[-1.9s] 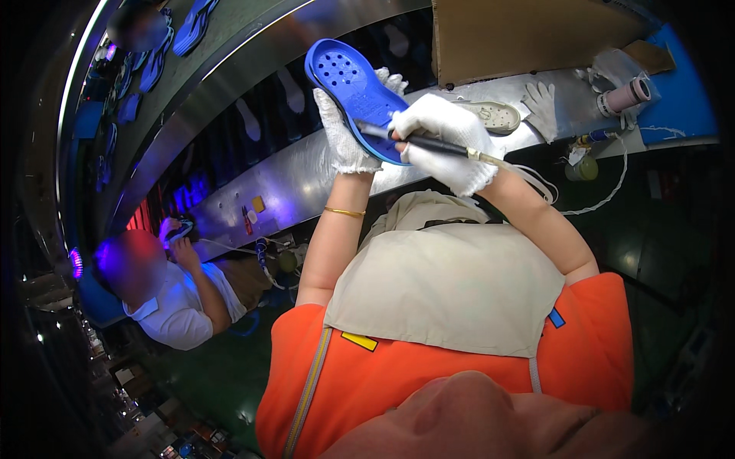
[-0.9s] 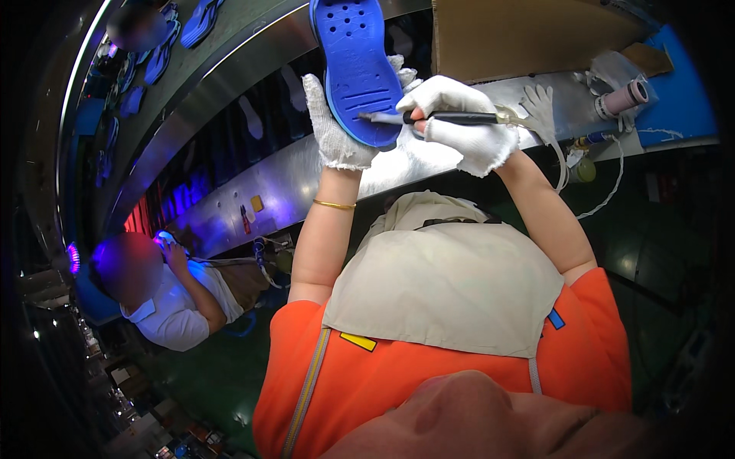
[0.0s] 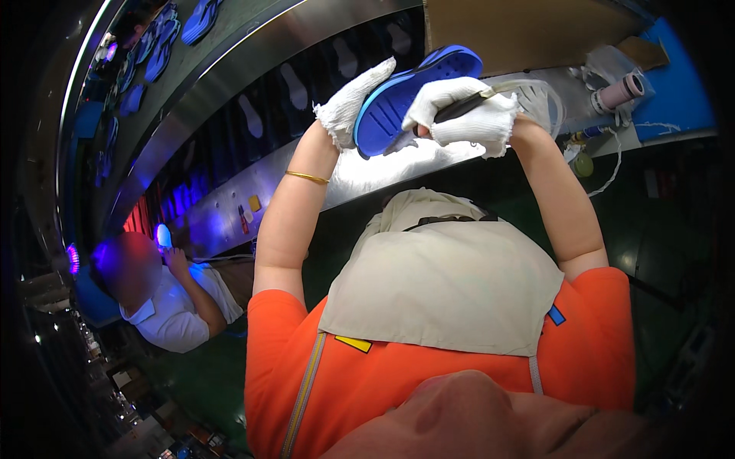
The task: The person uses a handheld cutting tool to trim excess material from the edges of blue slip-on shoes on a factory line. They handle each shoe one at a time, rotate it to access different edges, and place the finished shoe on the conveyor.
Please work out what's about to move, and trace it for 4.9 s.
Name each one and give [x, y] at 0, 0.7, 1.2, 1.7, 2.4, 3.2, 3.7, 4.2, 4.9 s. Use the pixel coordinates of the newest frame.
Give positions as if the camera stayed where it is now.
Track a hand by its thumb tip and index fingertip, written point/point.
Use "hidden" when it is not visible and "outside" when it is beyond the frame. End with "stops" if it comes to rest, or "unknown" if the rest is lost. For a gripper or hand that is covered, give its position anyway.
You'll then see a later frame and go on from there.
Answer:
black pen-shaped tool with hose: [450, 112] [470, 95] [446, 115] [448, 99] [460, 58] [515, 69] [484, 90] [468, 79] [421, 129]
blue shoe sole: [410, 96] [400, 79] [385, 83] [385, 81] [388, 74] outside stops
blue shoe sole: [201, 18] [201, 18] [201, 18] [201, 18] [201, 18] [201, 18] outside [338, 82] [383, 136]
left hand: [388, 60]/[412, 84] [356, 62]/[405, 69] [345, 89]/[394, 75] [347, 89]/[389, 74] [350, 76]/[399, 67] outside outside [277, 67]/[357, 48] [329, 108]/[384, 93]
right hand: [435, 139]/[420, 132] [451, 112]/[442, 104] [416, 124]/[412, 115] [421, 101]/[418, 94] [437, 71]/[432, 56] [496, 73]/[497, 56] [467, 96]/[463, 80] [446, 86]/[444, 63] [410, 133]/[402, 117]

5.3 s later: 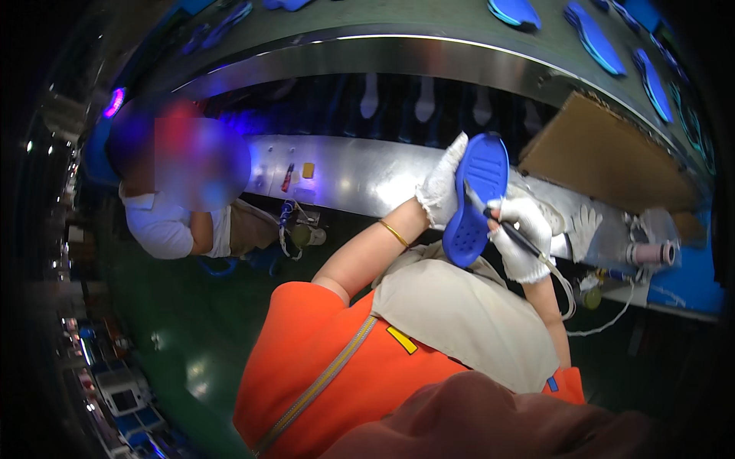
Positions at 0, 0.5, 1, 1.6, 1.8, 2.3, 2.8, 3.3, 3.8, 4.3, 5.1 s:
black pen-shaped tool with hose: [509, 229] [527, 219] [514, 209] [524, 209] [514, 209] [528, 199] [544, 193] [526, 192] [516, 204] [531, 192] [521, 198]
blue shoe sole: [477, 197] [480, 176] [464, 133] [498, 140] [493, 145] [484, 150] [446, 142] [489, 174] [479, 158] [493, 136] [493, 122]
left hand: [458, 135]/[498, 163] [440, 142]/[497, 164] [399, 120]/[497, 126] [464, 107]/[510, 132] [481, 102]/[504, 135] [491, 108]/[498, 132] [420, 110]/[458, 122] [456, 135]/[500, 147] [442, 119]/[494, 134] [440, 122]/[497, 125] [440, 99]/[501, 113]
right hand: [495, 223]/[502, 215] [510, 212]/[510, 208] [496, 204]/[498, 199] [500, 217]/[503, 208] [495, 214]/[496, 208] [506, 208]/[508, 200] [524, 195]/[532, 186] [512, 185]/[518, 174] [499, 206]/[505, 195] [511, 192]/[516, 186] [502, 202]/[503, 193]

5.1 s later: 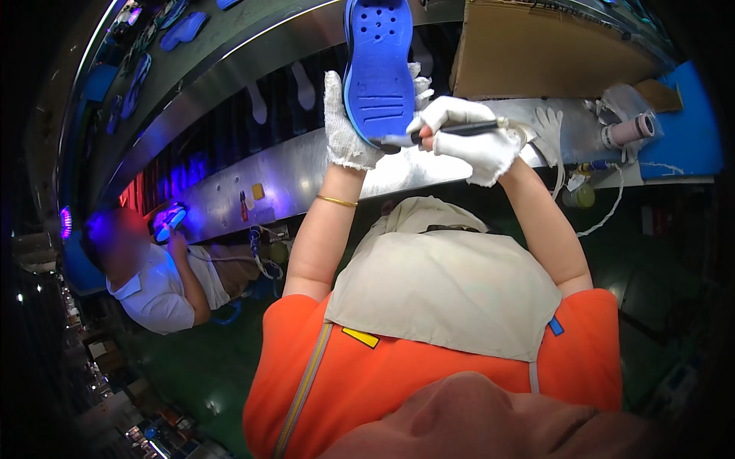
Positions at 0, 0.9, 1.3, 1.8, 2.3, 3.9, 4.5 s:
black pen-shaped tool with hose: [448, 131] [443, 134] [463, 124] [460, 120] [442, 150] [461, 120] [527, 86]
blue shoe sole: [380, 69] [415, 107] [413, 120] [404, 91] [405, 97] [404, 97] outside
left hand: [322, 74]/[393, 55] [394, 73]/[416, 94] [405, 79]/[422, 110] [356, 74]/[408, 78] [358, 99]/[411, 90] [361, 93]/[411, 89] outside
right hand: [429, 144]/[425, 135] [436, 151]/[430, 142] [452, 141]/[443, 134] [442, 130]/[438, 122] [423, 154]/[422, 149] [445, 124]/[445, 114] [508, 92]/[515, 83]

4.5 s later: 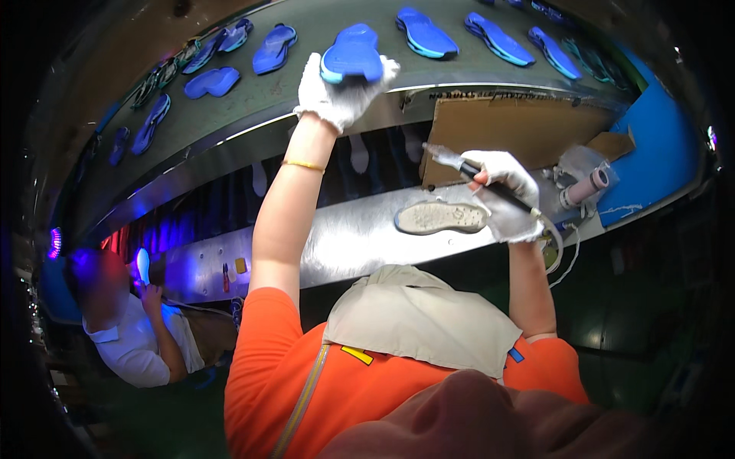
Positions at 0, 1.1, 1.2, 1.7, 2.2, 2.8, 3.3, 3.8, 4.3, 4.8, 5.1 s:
black pen-shaped tool with hose: [488, 180] [480, 204] [484, 201] [442, 191] [433, 211] [446, 241] [425, 242] [420, 230] [413, 234] [420, 213] [437, 207]
blue shoe sole: [351, 55] [366, 49] [366, 49] [366, 49] hidden hidden hidden hidden hidden hidden hidden
blue shoe sole: [273, 49] [300, 48] [296, 86] [392, 217] [400, 228] [394, 239] [366, 198] [365, 183] [375, 193] [368, 197] [347, 174]
left hand: [323, 52]/[373, 49] [276, 61]/[284, 50] [270, 99]/[299, 87] [333, 185]/[389, 175] [347, 192]/[391, 189] [350, 213]/[400, 214] [306, 198]/[389, 178] [306, 184]/[381, 162] [361, 158]/[387, 180] [359, 155]/[382, 171] [296, 155]/[341, 150]
right hand: [473, 186]/[478, 179] [467, 214]/[471, 201] [467, 204]/[472, 193] [424, 194]/[429, 180] [414, 217]/[418, 201] [428, 242]/[428, 237] [406, 250]/[408, 243] [405, 242]/[404, 230] [401, 246]/[398, 242] [405, 228]/[401, 221] [419, 220]/[416, 208]

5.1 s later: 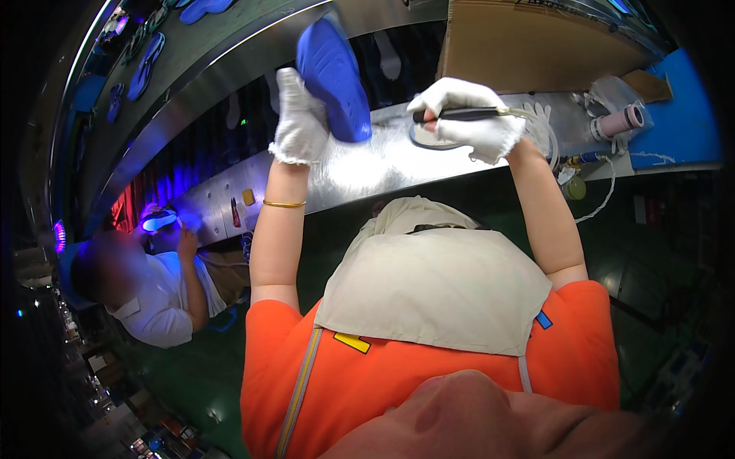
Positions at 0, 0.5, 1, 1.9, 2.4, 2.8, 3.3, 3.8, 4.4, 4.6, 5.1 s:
black pen-shaped tool with hose: [454, 115] [460, 101] [436, 135] [449, 128] [443, 136] [459, 139] [437, 136] [463, 120] [436, 157] [447, 124] [433, 132]
blue shoe sole: [334, 80] [397, 131] [385, 113] [364, 72] [365, 67] [363, 67] [406, 86] [409, 114] [382, 88] [383, 96] [385, 98]
left hand: [277, 71]/[333, 58] [359, 105]/[404, 96] [334, 91]/[398, 78] [312, 89]/[382, 56] [316, 72]/[384, 52] [312, 64]/[383, 48] [371, 59]/[404, 74] [401, 74]/[418, 103] [340, 86]/[395, 77] [343, 94]/[397, 82] [348, 100]/[396, 88]
right hand: [432, 130]/[428, 116] [435, 104]/[437, 92] [417, 140]/[418, 128] [423, 136]/[424, 125] [422, 148]/[418, 138] [440, 148]/[435, 133] [422, 153]/[417, 144] [444, 139]/[436, 133] [413, 166]/[411, 163] [420, 132]/[417, 125] [407, 137]/[405, 125]

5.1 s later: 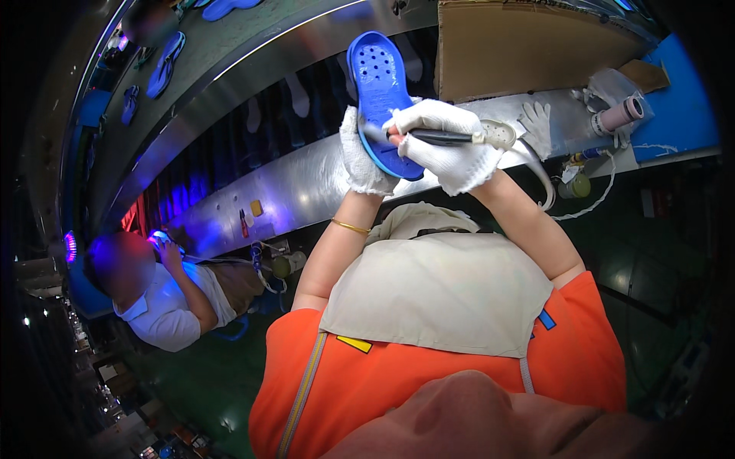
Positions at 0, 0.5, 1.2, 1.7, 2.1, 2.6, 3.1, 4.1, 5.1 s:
black pen-shaped tool with hose: [427, 135] [446, 88] [517, 83] [510, 101] [498, 113] [468, 108] [502, 103] [435, 128] [441, 145]
blue shoe sole: [384, 106] [392, 104] [337, 7] outside outside outside outside hidden hidden
blue shoe sole: [230, 7] [230, 7] [230, 7] [230, 7] [155, 43] [172, 55] [191, 47] [399, 146] [366, 126]
left hand: [347, 110]/[393, 96] [351, 104]/[393, 90] outside outside [216, 29]/[202, 31] [202, 32]/[188, 29] [218, 29]/[231, 5] [349, 116]/[392, 106] [316, 131]/[393, 106]
right hand: [403, 142]/[400, 131] [420, 90]/[420, 81] [497, 86]/[496, 73] [490, 105]/[494, 92] [481, 118]/[485, 107] [449, 113]/[450, 102] [485, 103]/[484, 78] [416, 134]/[416, 114] [419, 151]/[421, 143]

